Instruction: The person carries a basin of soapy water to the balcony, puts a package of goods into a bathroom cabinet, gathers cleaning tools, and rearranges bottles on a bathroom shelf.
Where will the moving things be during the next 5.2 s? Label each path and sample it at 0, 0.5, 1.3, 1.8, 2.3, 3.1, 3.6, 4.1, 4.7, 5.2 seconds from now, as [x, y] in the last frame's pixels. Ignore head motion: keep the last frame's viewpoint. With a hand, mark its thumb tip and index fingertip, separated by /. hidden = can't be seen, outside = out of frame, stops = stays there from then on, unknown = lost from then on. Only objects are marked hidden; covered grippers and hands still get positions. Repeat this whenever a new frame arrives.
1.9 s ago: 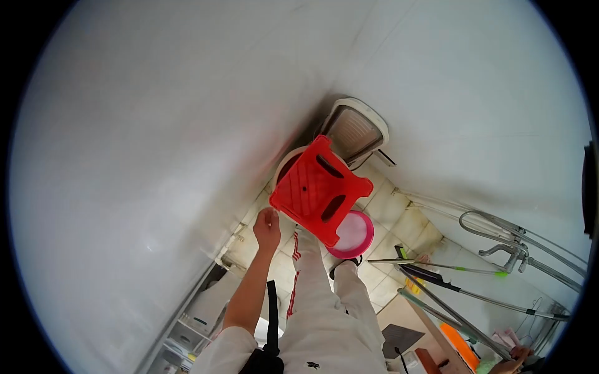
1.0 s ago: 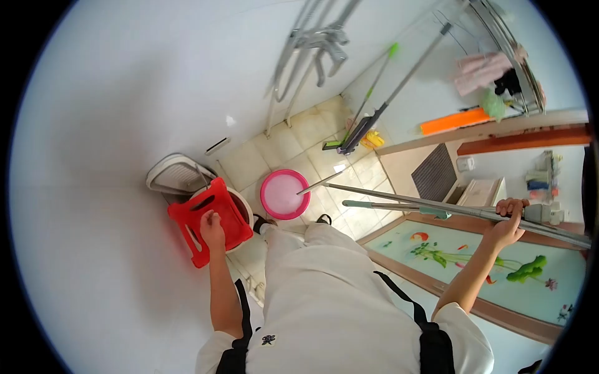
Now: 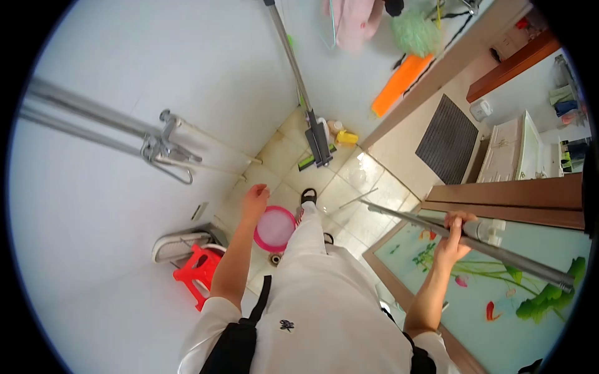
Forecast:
bunch of metal mop poles with teal fittings: [440, 228] [421, 141] [404, 116] [461, 209] [477, 290] [427, 309] [439, 317] [442, 297] [491, 183] [516, 158]
green-handled floor squeegee: [300, 98] [300, 98] [257, 129] [343, 180] [401, 240] [402, 237] [395, 216] [364, 191] [410, 128] [462, 131]
left hand: [267, 191]/[265, 187] [297, 70]/[287, 70] [244, 77]/[242, 81] [397, 178]/[400, 164] [451, 296]/[475, 271] [423, 314]/[431, 313] [445, 313]/[446, 310] [454, 289]/[453, 289] [500, 185]/[496, 179] [498, 173]/[499, 152]
right hand: [458, 219]/[459, 218] [438, 137]/[444, 139] [424, 112]/[430, 111] [443, 199]/[456, 200] [459, 272]/[464, 269] [415, 373]/outside [375, 352]/[390, 341] [386, 338]/[393, 327] [432, 280]/[439, 270] [521, 153]/[533, 151]

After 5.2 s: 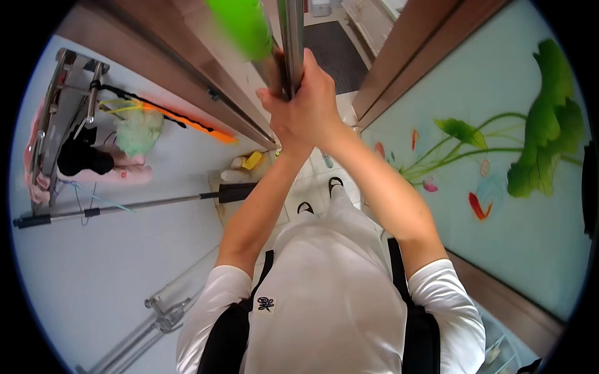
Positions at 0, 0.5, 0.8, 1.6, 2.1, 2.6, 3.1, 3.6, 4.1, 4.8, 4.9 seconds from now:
bunch of metal mop poles with teal fittings: [294, 79] [259, 73] [226, 116] [146, 251] [196, 172] [214, 173] [246, 151] [285, 105] [301, 98] [263, 121] [258, 128]
green-handled floor squeegee: [277, 84] [270, 65] [239, 93] [290, 127] [214, 174] [250, 173] [201, 232] [186, 335] [179, 315] [172, 249] [171, 244]
left hand: [312, 106]/[287, 90] [276, 97]/[273, 79] [249, 119]/[242, 113] [138, 256]/[151, 241] [239, 181]/[225, 169] [258, 184]/[237, 158] [209, 232]/[203, 226] [163, 354]/[166, 348] [157, 340]/[167, 336] [163, 253]/[163, 253] [161, 249]/[162, 248]
right hand: [267, 94]/[282, 58] [248, 74]/[243, 52] [223, 111]/[212, 93] [266, 139]/[261, 112] [192, 206]/[189, 176] [222, 210]/[208, 160] [235, 152]/[231, 139] [275, 85]/[281, 76] [292, 75]/[298, 68] [258, 92]/[265, 85] [256, 99]/[261, 94]

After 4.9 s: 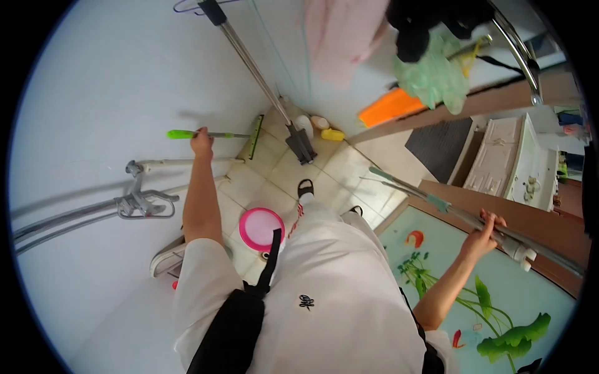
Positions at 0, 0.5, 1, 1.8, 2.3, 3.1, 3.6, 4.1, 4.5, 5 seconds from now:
bunch of metal mop poles with teal fittings: [468, 218] [465, 221] [472, 214] [518, 212] [549, 174] [553, 78] [524, 19] [509, 12] [513, 14] [533, 36]
green-handled floor squeegee: [220, 135] [224, 116] [230, 138] [230, 138] [230, 138] hidden hidden hidden hidden hidden
left hand: [205, 128]/[205, 127] [203, 102]/[206, 105] [215, 134]/[218, 140] [331, 178]/[321, 173] [401, 166]/[395, 168] [459, 81]/[457, 83] [495, 20]/[496, 25] outside outside [534, 36]/[533, 35]
right hand: [493, 216]/[495, 217] [493, 218]/[494, 220] [493, 210]/[494, 209] [525, 207]/[525, 209] [554, 174]/[556, 177] [554, 78]/[556, 80] [522, 16]/[524, 17] [519, 15]/[518, 15] [522, 25]/[520, 25] [533, 49]/[533, 53]

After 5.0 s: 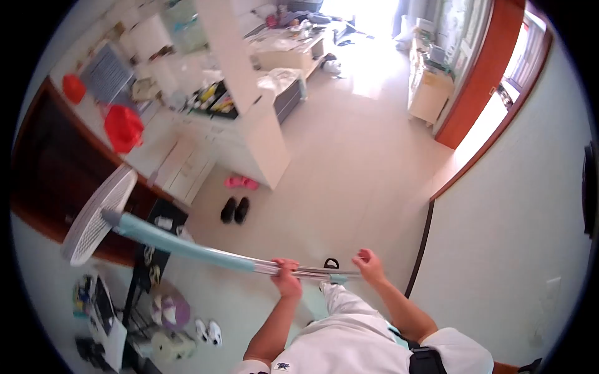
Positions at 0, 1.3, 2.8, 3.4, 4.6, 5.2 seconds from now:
bunch of metal mop poles with teal fittings: [295, 272] [389, 53] [390, 6] outside outside outside
left hand: [289, 262]/[281, 262] [320, 80]/[316, 83] [362, 22]/[361, 23] [370, 17]/[370, 18] [363, 7]/[363, 8] [345, 1]/[345, 2]
right hand: [352, 261]/[359, 252] [391, 51]/[393, 50] [391, 6]/[392, 5] outside outside outside

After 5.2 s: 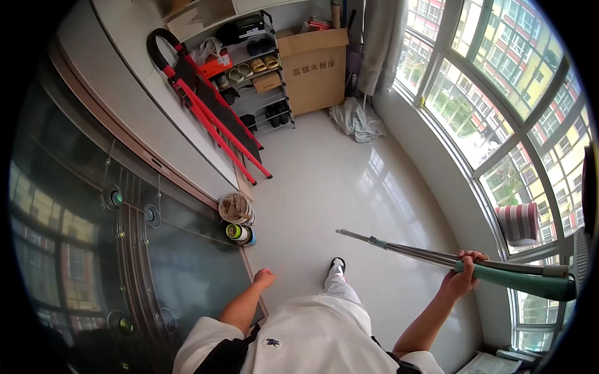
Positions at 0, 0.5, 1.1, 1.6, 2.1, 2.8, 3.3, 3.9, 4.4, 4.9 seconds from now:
bunch of metal mop poles with teal fittings: [440, 259] [363, 19] outside outside outside outside [308, 12] [307, 18] [304, 26] [285, 25]
left hand: [274, 276]/[271, 275] [270, 202]/[270, 208] [301, 40]/[295, 37] [301, 36]/[296, 33] [303, 37]/[298, 33] [303, 37]/[298, 32] [304, 40]/[298, 33] [305, 41]/[297, 32] [303, 42]/[298, 34] [299, 38]/[294, 28]
right hand: [467, 258]/[480, 254] [418, 25]/[424, 23] outside outside outside outside [307, 15]/[309, 16] [304, 19]/[305, 21] [300, 26]/[306, 28] [296, 27]/[305, 27]

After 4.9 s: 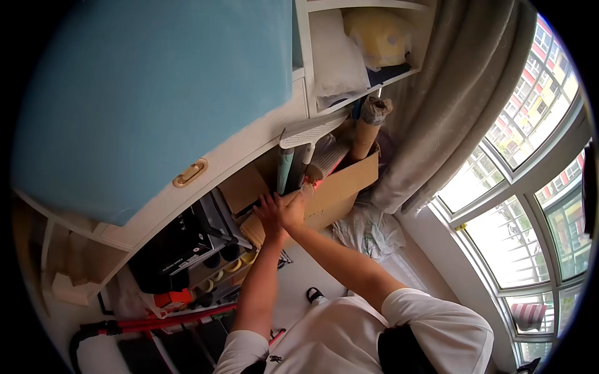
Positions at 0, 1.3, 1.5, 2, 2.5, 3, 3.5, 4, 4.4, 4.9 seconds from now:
large cardboard box: [318, 196] [309, 199] [306, 205] [308, 204] [308, 204] hidden hidden hidden hidden hidden
left hand: [291, 213]/[275, 191] [291, 216]/[272, 193] [283, 223]/[262, 205] outside outside outside outside unknown
right hand: [280, 196]/[301, 187] [354, 233]/[366, 220] [365, 244]/[375, 234] [406, 272]/[409, 271] [340, 335]/[343, 333] outside unknown

